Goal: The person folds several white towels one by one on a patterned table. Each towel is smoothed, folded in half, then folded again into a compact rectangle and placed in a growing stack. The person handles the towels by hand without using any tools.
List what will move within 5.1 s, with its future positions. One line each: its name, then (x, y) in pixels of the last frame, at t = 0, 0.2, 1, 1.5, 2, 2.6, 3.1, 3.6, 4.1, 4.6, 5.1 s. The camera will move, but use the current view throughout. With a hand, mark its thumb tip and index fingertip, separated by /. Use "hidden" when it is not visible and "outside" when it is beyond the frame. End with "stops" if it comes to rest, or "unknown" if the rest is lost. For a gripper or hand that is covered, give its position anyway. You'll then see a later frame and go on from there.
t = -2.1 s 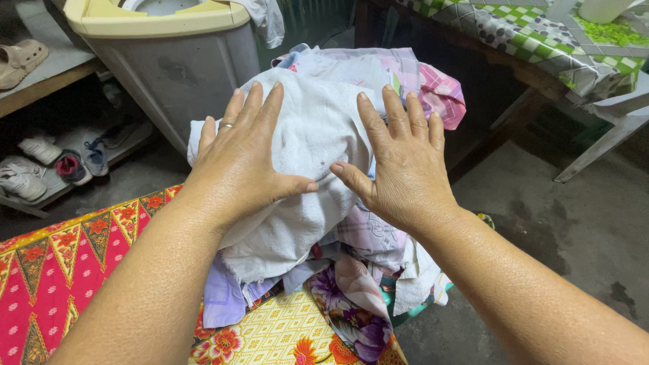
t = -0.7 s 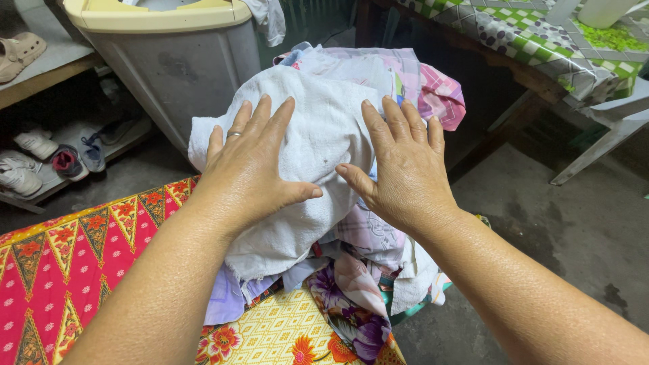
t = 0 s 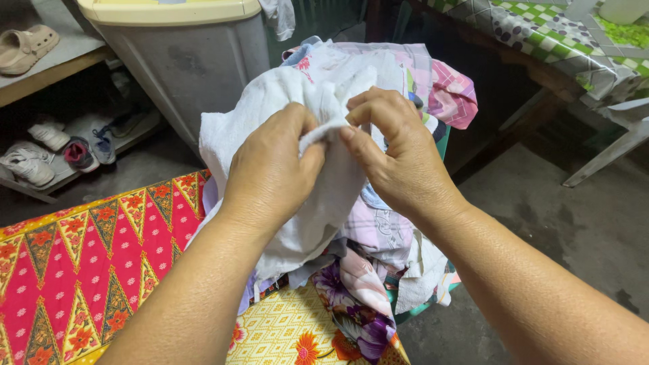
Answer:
white towel with frayed edges: (319, 172) (307, 182) (193, 255) (113, 337) (109, 356) (106, 337) (92, 345) (95, 349) (120, 348) outside outside
left hand: (320, 146)/(308, 134) (284, 114)/(278, 113) (187, 247)/(82, 181) (11, 292)/(66, 270) (28, 331)/(7, 312) (37, 349)/(48, 326) (62, 347)/outside (54, 331)/(53, 322) (71, 326)/(68, 322) (25, 327)/outside (4, 337)/(13, 321)
right hand: (347, 137)/(355, 129) (361, 148)/(329, 105) (169, 184)/(183, 179) (70, 315)/(81, 268) (104, 327)/(110, 282) (126, 337)/(110, 290) (136, 346)/(120, 301) (116, 293)/(104, 284) (107, 289)/(95, 277) (125, 265)/(114, 244) (114, 243)/(133, 240)

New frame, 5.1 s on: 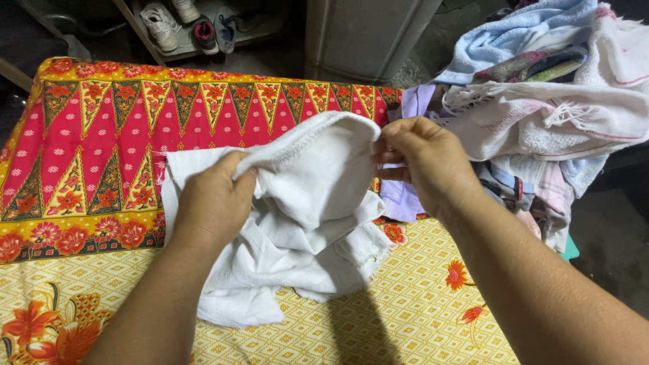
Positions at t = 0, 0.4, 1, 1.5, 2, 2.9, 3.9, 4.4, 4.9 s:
white towel with frayed edges: (286, 218) (284, 238) (277, 230) (279, 232) (289, 235) (304, 227) (299, 206) stops
left hand: (255, 172)/(251, 162) (298, 133)/(302, 144) (243, 179)/(236, 174) (255, 172)/(243, 167) (256, 173)/(242, 166) (287, 172)/(282, 157) (229, 181)/(232, 183) (252, 200)/(260, 209) (266, 213)/(242, 213)
right hand: (386, 124)/(383, 130) (322, 199)/(307, 131) (351, 151)/(345, 154) (353, 177)/(333, 145) (341, 174)/(367, 175) (344, 158)/(339, 158) (337, 129)/(341, 134) (318, 178)/(318, 166) (327, 178)/(325, 179)

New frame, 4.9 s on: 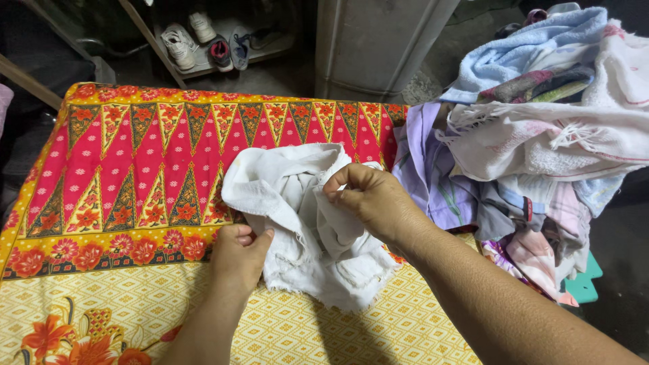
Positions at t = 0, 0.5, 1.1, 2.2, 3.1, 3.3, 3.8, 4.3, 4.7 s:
white towel with frayed edges: (307, 221) (307, 214) (309, 216) (324, 226) (337, 238) (314, 224) (302, 219) (259, 204) (272, 213)
left hand: (274, 229)/(251, 228) (331, 266)/(287, 224) (268, 200)/(275, 184) (299, 199)/(302, 205) (324, 222)/(321, 180) (296, 180)/(297, 182) (271, 189)/(288, 187) (157, 151)/(173, 152) (207, 151)/(223, 142)
right hand: (332, 197)/(330, 198) (329, 197)/(322, 199) (328, 194)/(309, 183) (331, 202)/(321, 197) (325, 199)/(319, 184) (317, 225)/(312, 192) (300, 197)/(296, 204) (329, 209)/(318, 201) (322, 180)/(313, 199)

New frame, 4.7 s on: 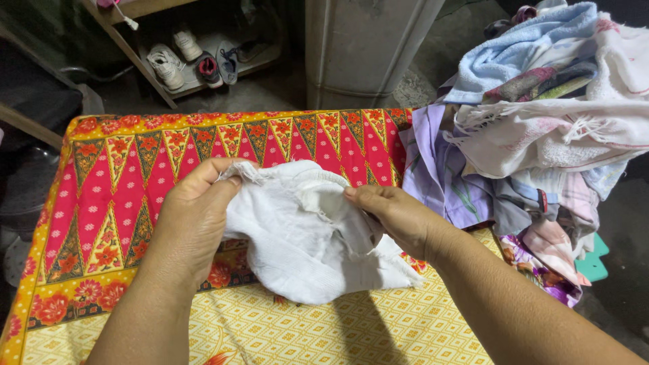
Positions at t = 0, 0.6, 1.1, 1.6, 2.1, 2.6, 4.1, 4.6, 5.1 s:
white towel with frayed edges: (304, 231) (292, 221) (283, 230) (278, 232) (270, 232) (267, 229) (274, 238) (296, 242) (298, 241)
left hand: (238, 179)/(251, 168) (169, 174)/(178, 159) (152, 201)/(152, 184) (151, 214)/(152, 198) (130, 214)/(130, 199) (141, 197)/(141, 181) (335, 220)/(321, 204) (317, 199)/(306, 195) (310, 194)/(306, 191)
right hand: (348, 193)/(339, 212) (402, 193)/(398, 181) (381, 230)/(383, 237) (385, 229)/(380, 230) (386, 239)/(385, 236) (381, 232)/(374, 226) (331, 216)/(333, 210) (330, 197)/(326, 204) (328, 189)/(327, 192)

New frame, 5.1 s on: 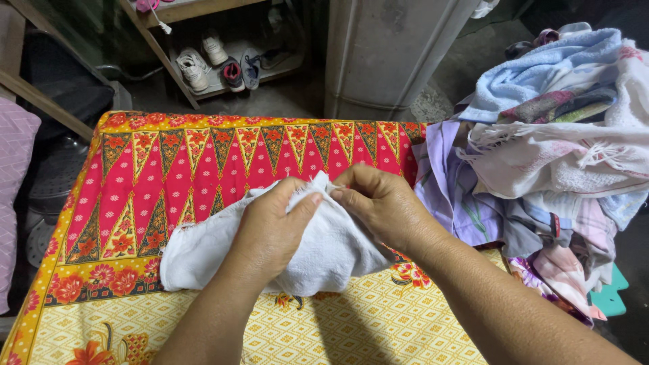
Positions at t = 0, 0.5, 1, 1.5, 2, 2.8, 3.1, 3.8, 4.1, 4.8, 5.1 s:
white towel with frayed edges: (302, 243) (303, 243) (305, 250) (300, 248) (266, 220) (290, 228) (262, 231) (286, 220) (291, 226) stops
left hand: (317, 199)/(313, 196) (315, 210)/(315, 185) (326, 223)/(310, 206) (324, 216)/(324, 214) (225, 140)/(229, 140) (192, 171)/(203, 175) (152, 164)/(169, 168) (186, 183)/(198, 172) (197, 194)/(215, 186) (229, 221)/(234, 216) (212, 203)/(222, 207)
right hand: (335, 195)/(334, 198) (346, 204)/(330, 204) (343, 212)/(337, 216) (353, 220)/(339, 222) (353, 265)/(346, 259) (392, 186)/(386, 194) (384, 237)/(383, 233) (417, 189)/(404, 175) (401, 189)/(386, 189) (416, 206)/(400, 201) (422, 189)/(404, 193)

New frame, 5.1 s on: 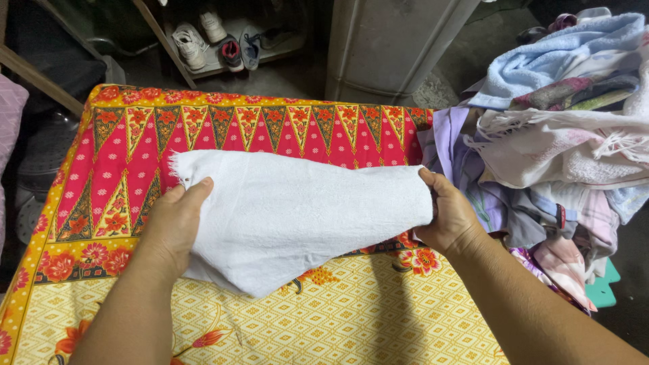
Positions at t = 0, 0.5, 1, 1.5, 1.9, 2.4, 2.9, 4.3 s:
white towel with frayed edges: (289, 213) (289, 220) (280, 206) (274, 218) (270, 212) (284, 227) (291, 223) (285, 212)
left hand: (206, 181)/(216, 186) (212, 191)/(229, 190) (189, 158)/(198, 156) (220, 208)/(227, 205) (198, 181)/(214, 178) (213, 196)/(225, 189) (220, 208)/(230, 200) (197, 205)/(188, 158)
right hand: (424, 173)/(405, 177) (410, 175)/(385, 181) (420, 161)/(395, 168) (379, 215)/(368, 198) (403, 184)/(386, 183) (373, 240)/(366, 233) (372, 249)/(366, 242) (404, 189)/(395, 157)

